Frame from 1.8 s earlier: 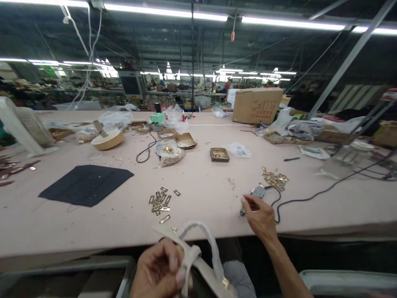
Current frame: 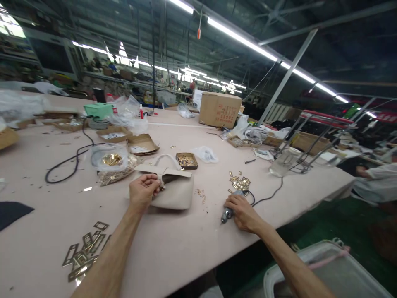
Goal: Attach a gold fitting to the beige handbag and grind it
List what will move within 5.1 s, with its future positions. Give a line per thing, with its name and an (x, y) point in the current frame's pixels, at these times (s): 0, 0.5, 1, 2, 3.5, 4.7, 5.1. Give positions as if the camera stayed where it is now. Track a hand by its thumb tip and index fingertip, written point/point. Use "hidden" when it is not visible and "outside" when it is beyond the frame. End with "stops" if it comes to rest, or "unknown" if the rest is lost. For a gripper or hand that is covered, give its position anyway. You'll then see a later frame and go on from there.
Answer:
beige handbag: (172, 190) (171, 189) (172, 189) (165, 186) (154, 191) (156, 190) (157, 190)
grey corded rotary tool: (234, 205) (256, 199) (251, 200) stops
gold fitting plate: hidden hidden (231, 191) (188, 171) (163, 178) (165, 182) (166, 182)
left hand: (163, 181)/(157, 178) (163, 181)/(160, 179) (164, 180)/(162, 178) (160, 177)/(158, 178) (163, 179)/(164, 175) (167, 183)/(167, 182) (169, 183)/(168, 185)
right hand: (240, 219)/(226, 210) (255, 206)/(244, 201) (237, 193)/(236, 193) (188, 173)/(189, 174) (167, 177)/(167, 172) (166, 181)/(166, 177) (167, 183)/(170, 175)

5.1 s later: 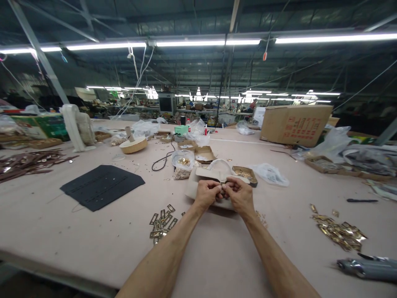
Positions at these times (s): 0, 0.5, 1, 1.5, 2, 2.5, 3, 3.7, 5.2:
gold fitting plate: (223, 185) (219, 189) (215, 191) (214, 192) (225, 182) (227, 185) (226, 186) stops
left hand: (225, 185)/(224, 189) (223, 183)/(218, 188) (218, 184)/(212, 187) (217, 183)/(214, 185) (228, 187)/(231, 179) (229, 185)/(231, 182) (229, 186)/(231, 187) (227, 185)/(230, 188) (229, 188)/(227, 187)
right hand: (223, 185)/(226, 180) (221, 189)/(222, 186) (219, 194)/(213, 190) (220, 193)/(212, 189) (229, 182)/(228, 182) (229, 182)/(227, 182) (229, 181)/(227, 185) stops

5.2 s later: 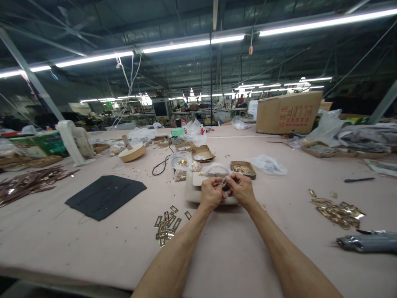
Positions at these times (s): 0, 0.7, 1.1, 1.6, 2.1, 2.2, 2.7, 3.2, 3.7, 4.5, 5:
gold fitting plate: (225, 184) (224, 183) (217, 179) (215, 173) (215, 173) (214, 173) (215, 175) hidden hidden hidden hidden
gold rectangular frame fitting: (188, 215) (188, 215) hidden hidden hidden hidden hidden hidden (230, 177) (228, 178) (227, 179)
left hand: (227, 183)/(225, 182) (226, 184)/(227, 183) (220, 178)/(219, 178) (216, 174)/(215, 174) (217, 175)/(216, 174) (217, 175)/(216, 174) (216, 175)/(215, 174) (217, 170)/(215, 171) (227, 175)/(225, 176) (226, 180)/(230, 178) (227, 182)/(231, 178)
right hand: (226, 177)/(227, 181) (225, 177)/(227, 182) (223, 186)/(225, 190) (190, 232)/(182, 222) (206, 228)/(201, 228) (207, 228)/(202, 228) (209, 227)/(207, 228) (225, 190)/(227, 191) (234, 175)/(234, 174) (232, 175)/(232, 173) (230, 176)/(229, 175)

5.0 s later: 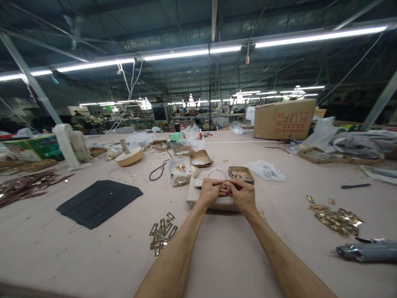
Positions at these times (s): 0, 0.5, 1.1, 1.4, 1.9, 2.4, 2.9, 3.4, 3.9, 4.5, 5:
right hand: (228, 183)/(226, 181) (227, 182)/(227, 181) (230, 182)/(227, 181) (230, 183)/(226, 182) (230, 182)/(226, 180) (230, 182)/(226, 182) (230, 180)/(229, 179) (230, 180)/(229, 180) (229, 181)/(227, 179) (283, 188)/(285, 183) (338, 235)/(380, 249)

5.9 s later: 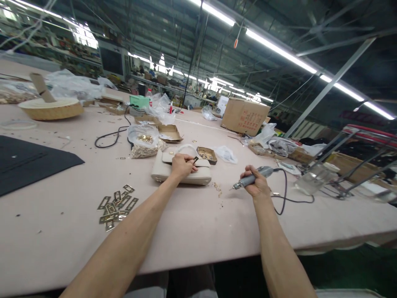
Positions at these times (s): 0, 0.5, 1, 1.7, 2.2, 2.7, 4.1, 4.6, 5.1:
grey corded rotary tool: (253, 177) (247, 169) (244, 168) (244, 169) (246, 166) (236, 143) (219, 144) (211, 148) (211, 151)
right hand: (250, 168)/(251, 168) (244, 160)/(245, 164) (237, 160)/(239, 163) (237, 160)/(238, 163) (240, 159)/(242, 162) (227, 134)/(230, 139) (209, 138)/(213, 141) (196, 147)/(200, 152) (192, 154)/(200, 157)

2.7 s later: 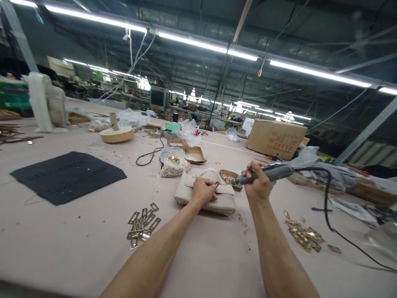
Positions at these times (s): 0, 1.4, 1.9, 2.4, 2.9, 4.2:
beige handbag: (206, 195) (205, 194) (205, 194) (206, 195) (208, 196) (214, 203)
grey corded rotary tool: (264, 175) (247, 174) (238, 178) (237, 182) (280, 182) (275, 208)
gold rectangular frame fitting: (216, 185) (217, 185) (216, 185) (216, 188) (218, 183) (218, 176)
left hand: (217, 186)/(218, 188) (216, 187)/(218, 189) (215, 188)/(218, 189) (215, 188)/(217, 191) (218, 184)/(219, 185) (220, 180)/(218, 179)
right hand: (254, 161)/(257, 166) (234, 164)/(238, 167) (220, 173)/(224, 178) (216, 179)/(224, 183) (281, 171)/(282, 175) (274, 192)/(274, 199)

